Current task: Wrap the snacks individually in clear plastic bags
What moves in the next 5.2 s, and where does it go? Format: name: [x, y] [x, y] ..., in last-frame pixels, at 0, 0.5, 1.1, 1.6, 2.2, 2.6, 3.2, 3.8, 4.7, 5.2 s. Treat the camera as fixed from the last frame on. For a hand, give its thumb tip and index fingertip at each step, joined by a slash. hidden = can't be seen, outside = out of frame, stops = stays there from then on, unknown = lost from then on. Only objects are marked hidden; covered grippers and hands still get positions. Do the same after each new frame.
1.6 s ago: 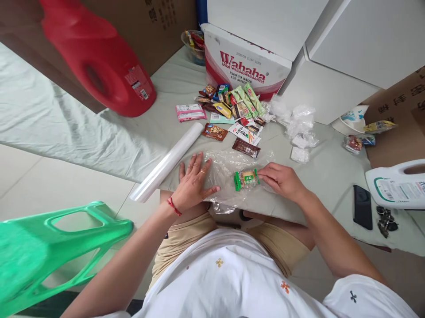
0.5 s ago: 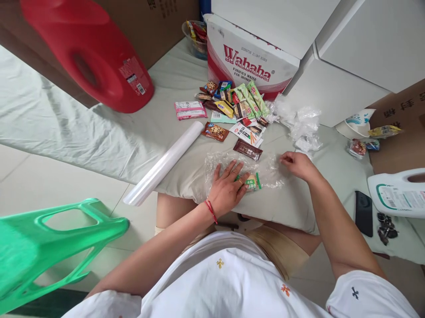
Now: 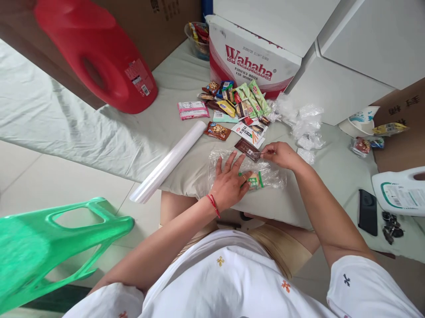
green cracker packet: [254, 180] [252, 184] [257, 183] [257, 184] [249, 188] [245, 192] [252, 194] [266, 185] [264, 183] [256, 185]
clear plastic wrap sheet: [250, 174] [255, 186] [264, 185] [268, 187] [245, 190] [236, 196] [252, 202] [276, 188] [270, 184] [259, 186]
left hand: [249, 182]/[253, 174] [248, 180]/[245, 172] [250, 197]/[256, 187] [246, 194]/[257, 187] [244, 195]/[249, 191] [212, 182]/[218, 179] [241, 195]/[229, 195] [251, 182]/[260, 174] [250, 184]/[251, 173] [248, 174]/[249, 180]
right hand: [260, 156]/[262, 158] [262, 186]/[266, 192] [283, 191]/[284, 195] [272, 176]/[272, 178] [250, 180]/[246, 180] [238, 191]/[234, 186] [252, 196]/[250, 174] [261, 188]/[260, 172] [261, 181]/[259, 173] [251, 188]/[246, 171]

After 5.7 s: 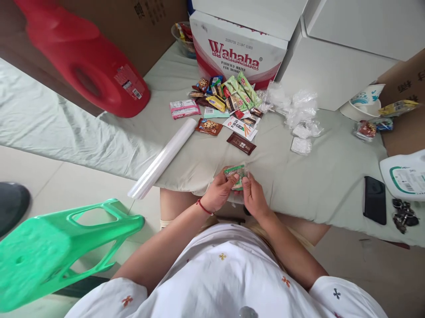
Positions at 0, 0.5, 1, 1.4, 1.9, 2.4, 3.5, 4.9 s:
green cracker packet: [235, 176] [265, 181] [371, 102] [369, 109] stops
clear plastic wrap sheet: [235, 176] [265, 181] [371, 102] [369, 109] stops
clear plastic wrap sheet: [301, 145] [301, 145] [301, 145] [288, 134] [238, 180] [242, 178] [232, 188] [236, 172]
left hand: [240, 173]/[241, 172] [240, 181]/[236, 179] [206, 184]/[206, 187] [213, 184]/[213, 187] [239, 170]/[234, 177] [229, 171]/[223, 172] [222, 170]/[217, 176] [224, 175]/[219, 176]
right hand: [242, 179]/[235, 172] [271, 185]/[271, 177] [379, 92]/[374, 106] [285, 138]/[288, 138] [246, 181]/[244, 180] [258, 181]/[261, 183] [241, 197]/[239, 197] [255, 184]/[255, 185]

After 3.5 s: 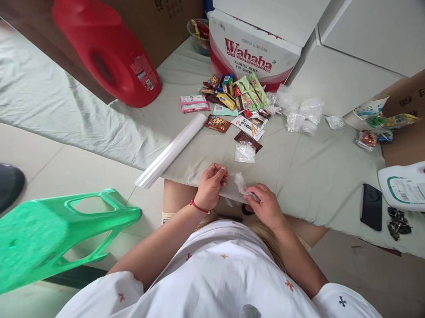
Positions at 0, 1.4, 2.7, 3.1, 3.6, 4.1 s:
clear plastic wrap sheet: [240, 185] [244, 168] [257, 185] [259, 176] [265, 167] [263, 170]
left hand: [230, 167]/[223, 173] [232, 171]/[227, 172] [258, 177]/[251, 178] [258, 165]/[250, 173] [252, 159]/[248, 165] [245, 156]/[239, 162]
right hand: [245, 195]/[243, 195] [260, 183]/[259, 184] [261, 171]/[256, 170] [262, 172]/[258, 171] [282, 172]/[280, 170] [274, 183]/[272, 186]

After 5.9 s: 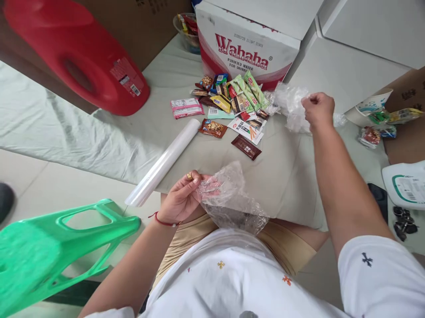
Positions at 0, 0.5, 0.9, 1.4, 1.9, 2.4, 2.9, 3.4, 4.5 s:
clear plastic wrap sheet: [230, 199] [258, 191] [267, 176] [272, 191] [269, 191] [272, 188] [274, 190] [281, 180] [281, 191]
left hand: [200, 182]/[198, 185] [233, 162]/[226, 165] [244, 144]/[238, 143] [283, 158]/[277, 164] [287, 163]/[278, 164] [286, 162]/[278, 165] [284, 163]/[277, 167] [290, 178]/[288, 182] [295, 167]/[286, 171]
right hand: [297, 96]/[293, 102] [269, 174]/[262, 170] [278, 165]/[278, 168] [286, 167]/[283, 169] [281, 170]/[276, 170] [283, 166]/[282, 169] [292, 169]/[289, 174] [293, 167]/[293, 168] [300, 172]/[292, 173]

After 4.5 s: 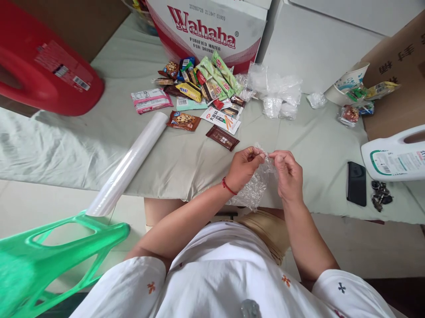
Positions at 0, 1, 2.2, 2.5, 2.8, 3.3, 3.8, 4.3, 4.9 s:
clear plastic wrap sheet: [258, 179] [254, 178] [230, 179] [234, 181] [238, 177] [219, 176] [232, 172] [226, 174] [234, 174]
left hand: [270, 153]/[263, 158] [254, 172]/[248, 178] [187, 156]/[190, 177] [233, 170]/[232, 184] [216, 192]/[204, 195] [183, 181]/[185, 185] [217, 188]/[218, 179] [202, 212]/[204, 208] [226, 184]/[221, 160]
right hand: [275, 157]/[269, 159] [270, 149]/[274, 154] [266, 150]/[269, 156] [262, 156]/[263, 160] [273, 152]/[278, 157] [255, 151]/[259, 155] [258, 148]/[264, 153] [262, 140]/[266, 144] [251, 187]/[242, 173]

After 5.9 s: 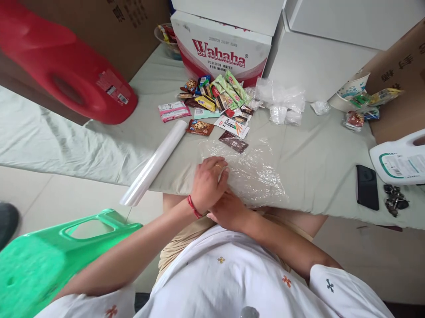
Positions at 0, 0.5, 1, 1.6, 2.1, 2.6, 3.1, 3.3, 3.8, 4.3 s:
clear plastic wrap sheet: [247, 175] [235, 178] [235, 172] stops
dark brown snack packet: [233, 141] [233, 141] [233, 141] [231, 140] [262, 110] [235, 167] [234, 162] stops
dark brown snack packet: [191, 102] [191, 102] [181, 94] [217, 99] [258, 104] [235, 169] [234, 164] stops
brown wafer packet with white lettering: [246, 110] [246, 110] [246, 110] [246, 110] [246, 110] [246, 110] [246, 110] [246, 110] [247, 112] [260, 148]
left hand: [224, 168]/[227, 163] [225, 166]/[223, 149] unknown
right hand: [208, 215]/[199, 204] [233, 126]/[230, 129] [183, 103]/[190, 96] [225, 147]/[232, 138] [251, 114]/[260, 104] [239, 173]/[230, 163] [234, 159]/[230, 144] [248, 116]/[249, 116] [244, 109]/[248, 104] [266, 145]/[268, 142]

